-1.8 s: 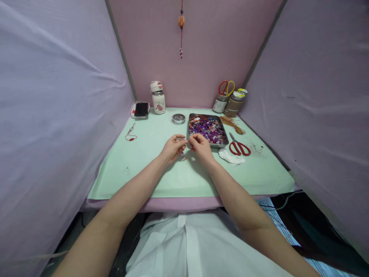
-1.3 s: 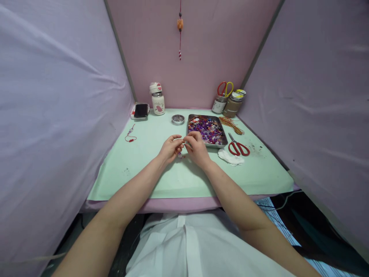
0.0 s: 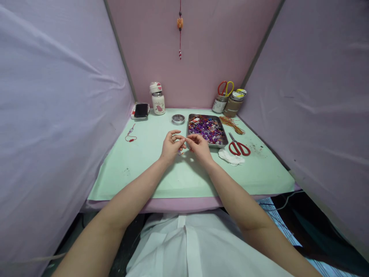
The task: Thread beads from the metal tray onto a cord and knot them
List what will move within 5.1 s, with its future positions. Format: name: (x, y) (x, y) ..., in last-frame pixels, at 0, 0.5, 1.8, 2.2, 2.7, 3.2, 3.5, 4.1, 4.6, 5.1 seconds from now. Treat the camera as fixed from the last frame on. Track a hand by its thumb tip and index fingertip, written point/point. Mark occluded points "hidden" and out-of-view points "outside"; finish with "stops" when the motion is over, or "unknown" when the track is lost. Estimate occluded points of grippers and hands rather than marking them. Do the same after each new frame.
left hand: (186, 139)/(179, 132) (186, 139)/(180, 133) (187, 141)/(184, 136) (187, 141)/(186, 138) (183, 139)/(186, 137) (187, 139)/(185, 141) (184, 138)/(184, 140) (186, 140)/(183, 137) (186, 142)/(181, 137) (186, 144)/(180, 136)

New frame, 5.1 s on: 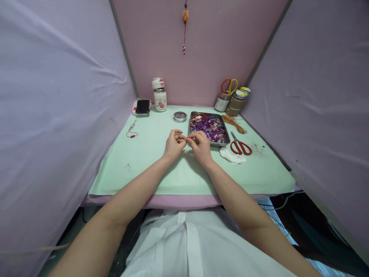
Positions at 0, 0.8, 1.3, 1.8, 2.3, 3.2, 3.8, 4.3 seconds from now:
thin cord with small beads: (184, 142) (182, 148) stops

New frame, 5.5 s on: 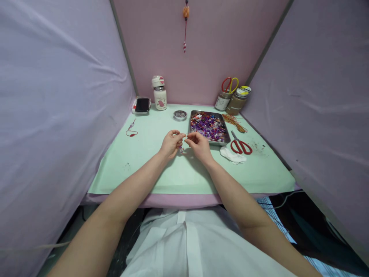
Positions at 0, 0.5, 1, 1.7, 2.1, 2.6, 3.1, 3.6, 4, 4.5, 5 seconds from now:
left hand: (187, 134)/(178, 132) (187, 135)/(179, 133) (187, 136)/(180, 132) (188, 136)/(183, 133) (187, 135)/(187, 135) (188, 137)/(187, 138) (189, 135)/(186, 138) (186, 134)/(184, 136) (187, 136)/(184, 135) (189, 140)/(185, 135) (184, 143)/(182, 136)

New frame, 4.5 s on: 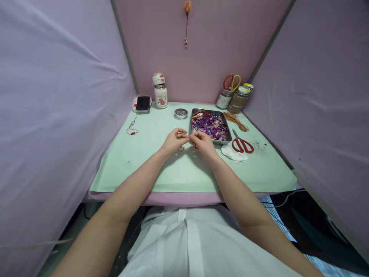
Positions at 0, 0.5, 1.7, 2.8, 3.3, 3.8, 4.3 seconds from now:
thin cord with small beads: (182, 148) (184, 139) (187, 138) (181, 146) stops

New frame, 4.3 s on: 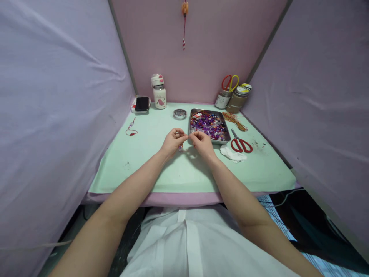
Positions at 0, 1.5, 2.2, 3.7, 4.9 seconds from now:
thin cord with small beads: (181, 147) (181, 147) (182, 146) (183, 147) (185, 140)

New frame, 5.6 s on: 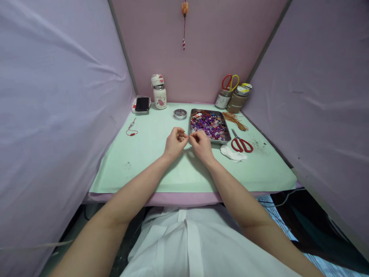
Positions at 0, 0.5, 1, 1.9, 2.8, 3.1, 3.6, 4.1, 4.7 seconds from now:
thin cord with small beads: (186, 138) (186, 138) (186, 138) (181, 146) (182, 146) (185, 146) (183, 148) (182, 148) (180, 148)
left hand: (188, 139)/(183, 132) (188, 137)/(182, 132) (188, 137)/(184, 131) (187, 135)/(181, 130) (187, 136)/(182, 132) (188, 136)/(185, 132) (187, 136)/(184, 132) (187, 136)/(185, 130) (174, 129)/(172, 127)

